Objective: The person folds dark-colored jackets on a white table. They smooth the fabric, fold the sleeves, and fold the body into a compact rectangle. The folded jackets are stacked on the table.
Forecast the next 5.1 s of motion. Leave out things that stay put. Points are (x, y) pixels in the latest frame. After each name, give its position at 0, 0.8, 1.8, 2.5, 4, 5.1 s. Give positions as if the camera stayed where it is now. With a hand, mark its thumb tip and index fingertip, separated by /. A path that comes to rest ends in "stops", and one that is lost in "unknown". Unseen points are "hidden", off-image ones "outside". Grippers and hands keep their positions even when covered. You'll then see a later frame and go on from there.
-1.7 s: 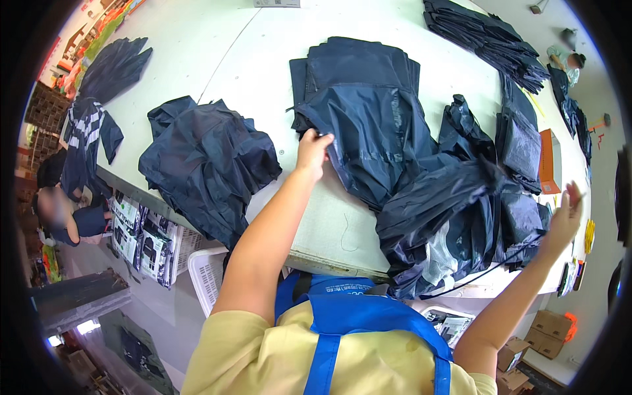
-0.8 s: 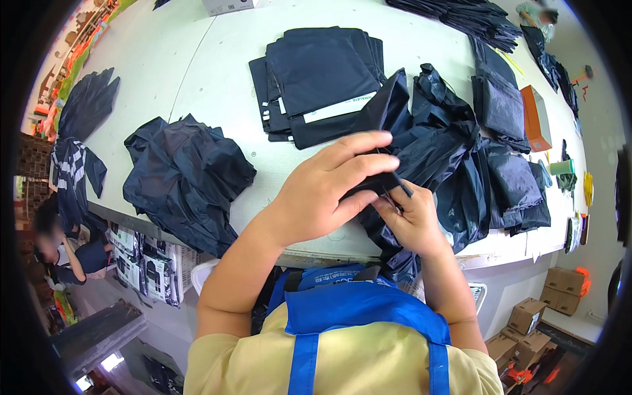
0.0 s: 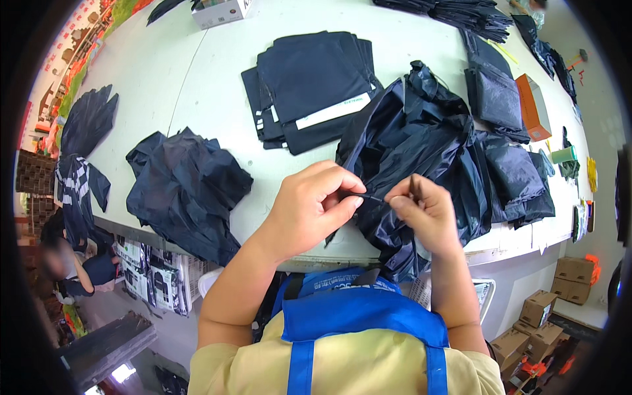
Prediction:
dark navy jacket: (415, 158) (416, 162) (410, 165) (370, 161) (370, 166) (353, 172)
small black thread snips: (415, 190) (396, 196) (378, 231) (399, 208) (367, 216) (368, 214)
left hand: (353, 204)/(355, 195) (350, 234)/(371, 229) (344, 233)/(377, 210) (144, 98)/(145, 60) (322, 251)/(327, 250) (331, 261)/(313, 221)
right hand: (390, 205)/(388, 202) (373, 205)/(374, 203) (384, 240)/(381, 220) (385, 220)/(398, 197) (350, 215)/(356, 208) (359, 234)/(343, 223)

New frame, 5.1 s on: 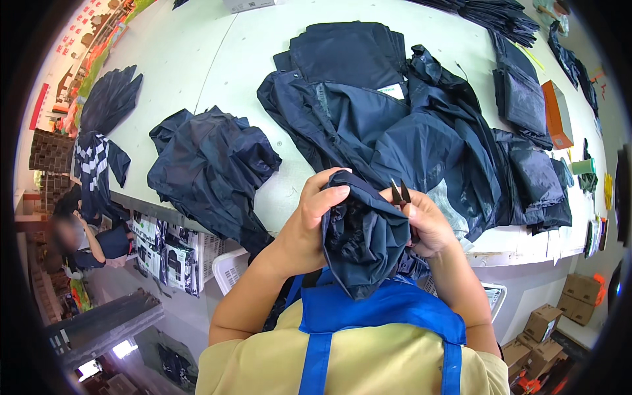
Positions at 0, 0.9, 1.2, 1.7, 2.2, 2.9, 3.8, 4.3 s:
dark navy jacket: (390, 153) (389, 154) (397, 162) (393, 166) (397, 161) (363, 167) (374, 160) (363, 168)
small black thread snips: (401, 197) (383, 208) (361, 251) hidden hidden hidden (437, 229) (444, 236)
left hand: (361, 242)/(352, 195) (320, 207)/(310, 149) (321, 139)/(318, 111) (357, 133)/(358, 105) (403, 170)/(410, 144) (328, 177)/(325, 153) (390, 233)/(400, 229) (370, 204)/(373, 168)
right hand: (391, 216)/(375, 204) (382, 216)/(382, 205) (370, 247)/(363, 239) (470, 161)/(473, 156) (463, 157)/(478, 150) (466, 180)/(466, 155) (451, 188)/(435, 188) (430, 235)/(428, 222)

